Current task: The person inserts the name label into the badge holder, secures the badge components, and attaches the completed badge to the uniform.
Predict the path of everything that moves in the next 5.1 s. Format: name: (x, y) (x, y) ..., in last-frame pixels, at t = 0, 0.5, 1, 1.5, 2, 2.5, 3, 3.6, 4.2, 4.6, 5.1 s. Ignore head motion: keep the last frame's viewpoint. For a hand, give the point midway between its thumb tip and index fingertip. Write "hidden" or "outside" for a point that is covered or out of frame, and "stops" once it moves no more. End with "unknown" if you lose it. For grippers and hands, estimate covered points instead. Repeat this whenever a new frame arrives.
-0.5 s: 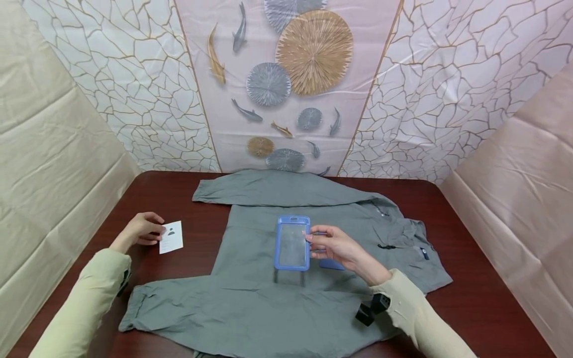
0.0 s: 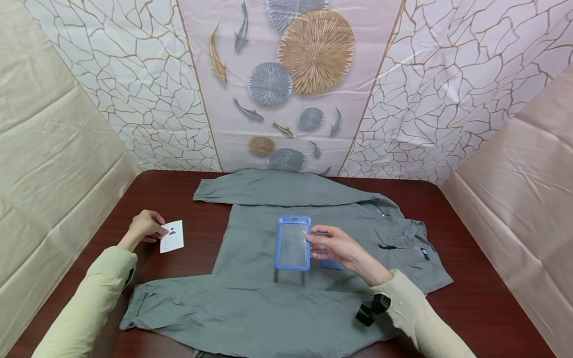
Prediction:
white printed name card: (172, 237) (171, 238) (172, 238) (178, 228) (188, 217) (200, 224) (227, 226) (245, 242) (260, 240) (271, 241) (281, 246)
left hand: (174, 228) (174, 230) (169, 230) (175, 218) (185, 211) (201, 211) (220, 213) (241, 228) (257, 224) (270, 224) (283, 222)

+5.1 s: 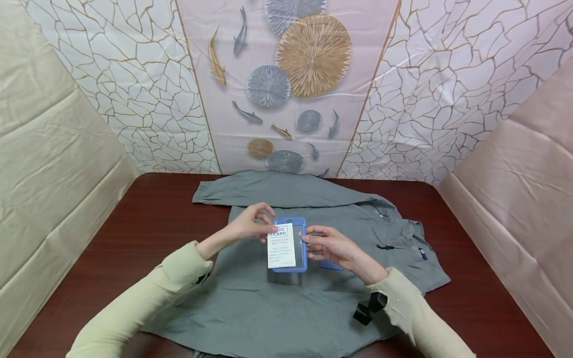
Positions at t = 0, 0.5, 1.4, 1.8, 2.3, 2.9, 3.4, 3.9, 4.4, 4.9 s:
blue badge holder frame with clear window: (291, 245) (288, 244) (291, 238) (291, 237) (288, 236) (283, 237) (281, 240) stops
white printed name card: (281, 246) (288, 245) (291, 239) (291, 239) (288, 238) (283, 239) (281, 242) stops
solid blue badge back cover: (330, 263) (330, 263) (330, 263) (330, 263) (330, 263) (330, 263) (330, 263) (330, 263) (327, 248) (329, 245)
left hand: (282, 223) (289, 226) (293, 228) (291, 231) (288, 229) (284, 229) (280, 230) stops
right hand: (308, 236) (307, 235) (306, 232) (307, 231) (316, 228) (335, 230) (341, 232) (343, 228) (338, 232) (338, 231)

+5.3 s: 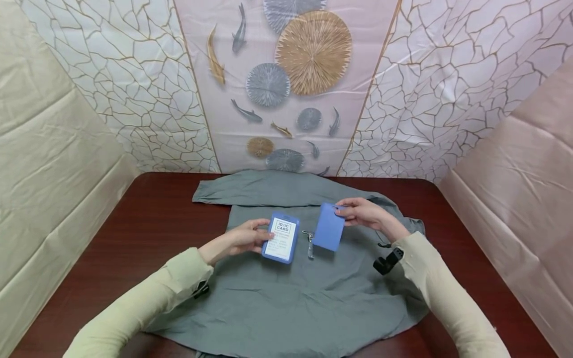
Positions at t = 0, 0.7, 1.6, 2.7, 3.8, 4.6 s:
blue badge holder frame with clear window: (281, 238) (291, 241) (292, 243) (292, 242) (292, 222) (292, 225)
white printed name card: (281, 239) (290, 245) (290, 246) (287, 251) (277, 230) (273, 230)
solid blue badge back cover: (329, 227) (312, 212) (307, 214) (299, 224) stops
left hand: (281, 228) (292, 230) (294, 231) (293, 230) (283, 226) (279, 224)
right hand: (339, 211) (325, 196) (321, 198) (316, 208) (320, 202) (322, 211)

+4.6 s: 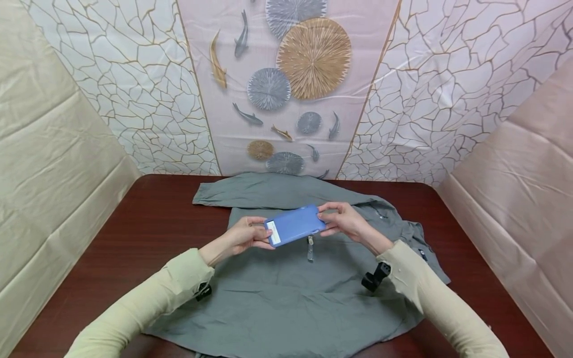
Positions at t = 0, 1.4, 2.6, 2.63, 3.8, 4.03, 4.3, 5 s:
solid blue badge back cover: (299, 224) (296, 226) (298, 224) (298, 224) (299, 227) (297, 230) (296, 230) (294, 235)
right hand: (321, 213) (319, 216) (320, 216) (320, 216) (316, 219) (315, 221) (313, 221) (314, 229)

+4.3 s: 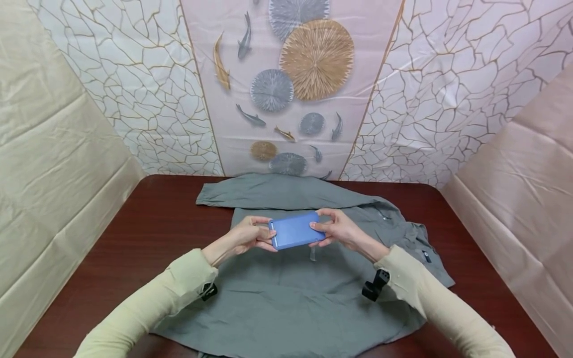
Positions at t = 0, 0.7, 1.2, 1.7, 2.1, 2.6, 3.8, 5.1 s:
blue badge holder frame with clear window: (296, 231) (295, 236) (293, 239) (293, 246) (293, 253) (286, 250) (276, 250) (281, 252)
solid blue badge back cover: (298, 231) (296, 236) (293, 239) (293, 246) (293, 253) (286, 250) (276, 250) (281, 252)
metal badge clip with clear strap: (312, 255) (312, 255) (312, 255) (312, 255) (312, 255) (312, 255) (313, 248) (317, 241)
left hand: (281, 226) (285, 230) (285, 234) (291, 239) (301, 238) (293, 236) (281, 238) (284, 235)
right hand: (316, 221) (317, 230) (315, 233) (311, 232) (306, 229) (318, 222) (314, 235) (326, 229)

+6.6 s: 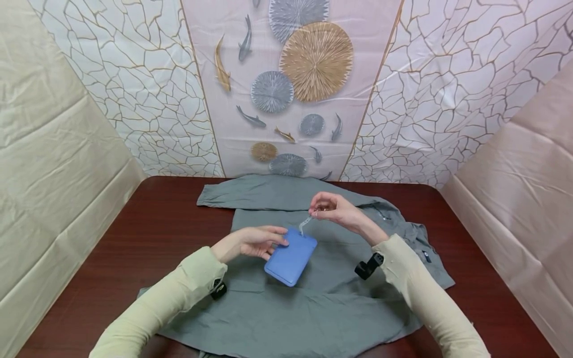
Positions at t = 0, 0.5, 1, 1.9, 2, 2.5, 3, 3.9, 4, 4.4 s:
blue badge holder frame with clear window: (291, 258) (289, 265) (289, 269) (289, 263) (289, 263) (289, 265) stops
solid blue badge back cover: (291, 258) (289, 265) (289, 269) (289, 263) (289, 263) (289, 265) stops
left hand: (293, 235) (300, 238) (298, 244) (299, 239) (299, 240) (299, 243) (305, 240) stops
right hand: (317, 210) (313, 219) (307, 222) (303, 226) (303, 227) (302, 231) stops

